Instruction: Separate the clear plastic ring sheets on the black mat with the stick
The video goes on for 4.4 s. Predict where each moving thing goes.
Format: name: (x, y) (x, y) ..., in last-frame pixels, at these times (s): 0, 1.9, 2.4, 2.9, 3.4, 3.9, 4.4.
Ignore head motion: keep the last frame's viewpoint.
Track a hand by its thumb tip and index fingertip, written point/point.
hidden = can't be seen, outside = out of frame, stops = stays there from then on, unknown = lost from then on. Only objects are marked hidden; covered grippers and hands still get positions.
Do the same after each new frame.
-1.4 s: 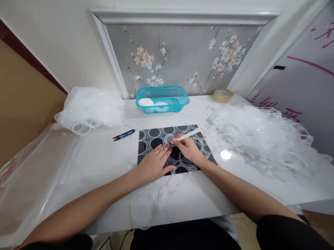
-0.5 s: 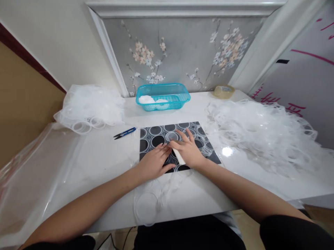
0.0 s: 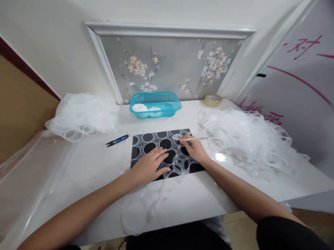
white stick tool: (194, 139) (201, 131) (198, 131) (219, 125) (243, 118) (203, 131) hidden
clear plastic ring sheet: (164, 167) (168, 162) stops
left hand: (171, 170)/(169, 155) (185, 173)/(184, 156) (185, 173)/(184, 155) (185, 174)/(184, 155) (184, 174)/(184, 155) (185, 176)/(190, 168) (184, 172)/(186, 150)
right hand: (183, 137)/(182, 143) (194, 131)/(193, 138) (194, 132)/(194, 139) unknown

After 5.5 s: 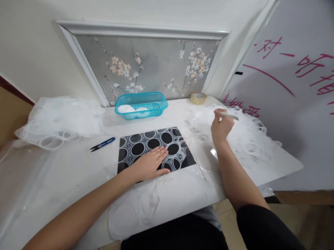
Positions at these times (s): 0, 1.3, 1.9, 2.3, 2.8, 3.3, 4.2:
white stick tool: (228, 115) (174, 137) (167, 149) (188, 124) (165, 140) (163, 148) (155, 131)
clear plastic ring sheet: (154, 163) (155, 165) (155, 166) (155, 168) (154, 169) (154, 169) (151, 171)
left hand: (170, 173)/(168, 153) (172, 176)/(169, 153) (171, 176)/(168, 154) (172, 178)/(166, 155) (161, 177)/(155, 158) (161, 178)/(155, 158) (143, 183)/(140, 166)
right hand: (218, 111)/(214, 111) (167, 139)/(167, 142) (171, 141)/(166, 141) (175, 127)/(171, 131) (152, 145)/(152, 148) (151, 151)/(148, 154) (156, 128)/(148, 131)

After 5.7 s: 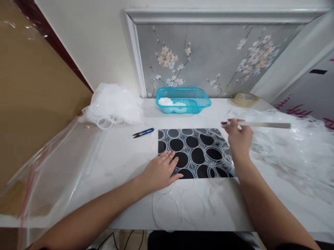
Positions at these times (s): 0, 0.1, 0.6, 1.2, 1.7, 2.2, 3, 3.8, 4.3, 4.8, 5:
white stick tool: (258, 125) (245, 130) (207, 128) (175, 138) (172, 161) (227, 110) (292, 95) (200, 140) (225, 146) (222, 148) (225, 147)
clear plastic ring sheet: (193, 168) (193, 168) (192, 169) (193, 168) (194, 169) (196, 168) (210, 171) stops
small bunch of clear plastic rings: hidden (222, 135) (192, 138) hidden hidden (204, 122) (229, 111) (188, 124) (213, 131) (223, 139) (229, 143)
left hand: (183, 175)/(177, 158) (183, 175)/(178, 159) (184, 181)/(172, 159) (184, 182)/(172, 159) (184, 182)/(171, 160) (184, 160)/(176, 149) (252, 125)/(231, 142) (210, 83)/(217, 120) (231, 94)/(225, 130) (248, 113)/(232, 150) (252, 121)/(236, 155)
right hand: (229, 119)/(224, 120) (231, 123)/(227, 123) (195, 126)/(188, 129) (161, 147)/(159, 153) (165, 151)/(160, 151) (209, 106)/(204, 108) (266, 93)/(246, 106) (197, 118)/(199, 138) (248, 88)/(210, 133) (235, 99)/(221, 146) (244, 98)/(196, 146)

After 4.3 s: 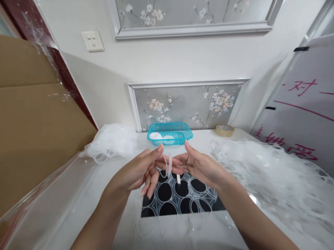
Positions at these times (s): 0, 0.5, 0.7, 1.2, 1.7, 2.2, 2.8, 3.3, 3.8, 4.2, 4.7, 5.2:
white stick tool: (178, 176) (178, 178) (179, 177) (180, 176) (178, 160) (180, 178) hidden hidden (179, 174) (180, 173) (181, 172) (181, 176)
small bunch of clear plastic rings: (168, 165) (175, 171) (179, 174) (178, 170) (175, 167) (179, 159) (180, 165) (172, 160) (165, 156) (177, 161) (178, 164) (171, 158)
left hand: (165, 145)/(181, 164) (172, 156)/(185, 179) (176, 160)/(188, 183) (182, 166)/(185, 181) (187, 177)/(185, 198) (183, 166)/(186, 182) (184, 172)/(187, 192) (167, 167)/(173, 170) (172, 157)/(180, 165) (179, 172)/(183, 179) (179, 180)/(175, 195) (165, 162)/(171, 156)
right hand: (187, 137)/(171, 166) (184, 142)/(179, 177) (188, 142)/(162, 177) (205, 143)/(162, 152) (182, 155)/(156, 158) (182, 143)/(160, 149) (180, 149)/(158, 153) (169, 166)/(158, 173) (165, 176)/(156, 158) (179, 155)/(170, 155) (177, 152)/(172, 162) (173, 166)/(169, 171)

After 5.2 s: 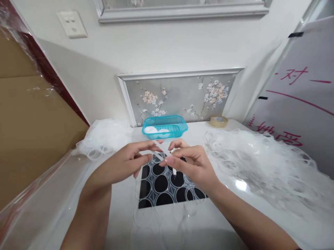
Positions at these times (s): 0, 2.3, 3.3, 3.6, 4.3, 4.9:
white stick tool: (174, 169) (159, 148) (168, 162) (205, 145) hidden hidden
clear plastic ring sheet: (175, 192) (175, 192) (175, 192) (175, 187) (191, 185) (254, 169)
small bunch of clear plastic rings: (161, 151) (163, 130) stops
left hand: (157, 156)/(164, 149) (131, 130)/(133, 132) (150, 156)/(150, 156) (149, 155)/(146, 154) (198, 172)/(196, 163) (249, 169)/(243, 163)
right hand: (164, 159)/(161, 164) (159, 131)/(164, 133) (173, 168)/(179, 170) (196, 149)/(196, 152) (204, 177)/(217, 174) (326, 98)/outside

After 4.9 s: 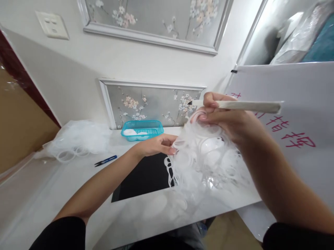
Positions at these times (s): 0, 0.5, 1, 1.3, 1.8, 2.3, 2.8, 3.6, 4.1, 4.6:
white stick tool: (235, 106) (229, 83) (198, 123) (186, 137) (170, 150) (165, 148) (178, 126) (178, 166) (176, 164) (153, 159)
clear plastic ring sheet: (196, 160) (174, 150) (154, 131) (151, 146) (148, 166) (148, 167) (147, 162) (151, 162) (153, 163) (142, 167)
left hand: (178, 153)/(183, 153) (145, 154)/(156, 145) (123, 126)/(120, 123) (115, 149)/(116, 150) (125, 163)/(125, 160) (131, 157)/(128, 157) (120, 137)/(120, 137) (120, 186)/(118, 181) unknown
right hand: (197, 118)/(215, 111) (194, 101)/(208, 93) unknown

